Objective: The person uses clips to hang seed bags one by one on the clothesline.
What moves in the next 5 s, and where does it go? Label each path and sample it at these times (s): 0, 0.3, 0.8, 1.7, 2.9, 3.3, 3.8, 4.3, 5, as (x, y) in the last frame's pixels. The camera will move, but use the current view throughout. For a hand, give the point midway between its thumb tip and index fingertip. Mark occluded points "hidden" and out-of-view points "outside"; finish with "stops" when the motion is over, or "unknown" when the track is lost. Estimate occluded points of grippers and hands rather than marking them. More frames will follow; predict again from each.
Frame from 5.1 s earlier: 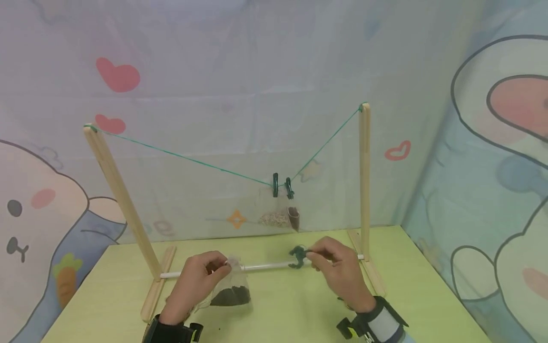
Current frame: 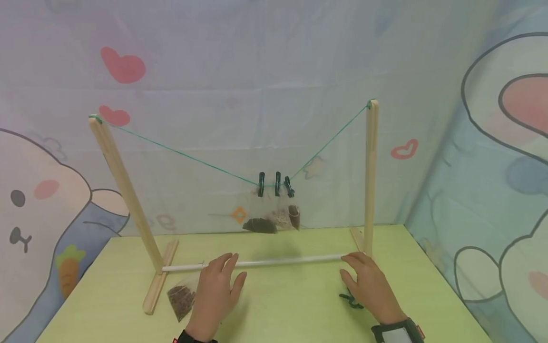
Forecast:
dark green clip: (350, 300) (350, 300) (347, 293) (302, 278) (284, 296) (284, 298) (290, 296) (292, 293) (293, 293)
mesh bag of brown seeds: (183, 297) (183, 297) (183, 297) (183, 297) (183, 297) (183, 297) (183, 297) (189, 292) (200, 287)
left hand: (252, 257) (271, 267) (286, 281) (297, 281) (293, 290) (293, 291) (253, 263) (219, 261) (218, 269)
right hand: (343, 257) (346, 271) (350, 288) (307, 271) (297, 280) (296, 284) (302, 279) (305, 276) (307, 276)

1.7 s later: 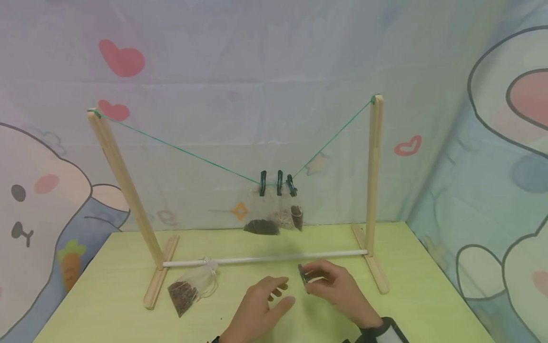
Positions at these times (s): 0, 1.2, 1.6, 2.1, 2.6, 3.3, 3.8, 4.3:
dark green clip: (303, 276) (285, 293) (285, 295) (291, 294) (293, 291) (295, 291) (298, 272) (289, 227)
mesh bag of brown seeds: (188, 292) (188, 292) (188, 292) (188, 292) (189, 289) (201, 284) (218, 281) (229, 249)
left hand: (298, 278) (293, 287) (294, 288) (254, 259) (220, 258) (218, 265) (226, 257) (237, 228)
right hand: (308, 268) (298, 277) (297, 282) (303, 276) (306, 274) (308, 274) (312, 259) (303, 223)

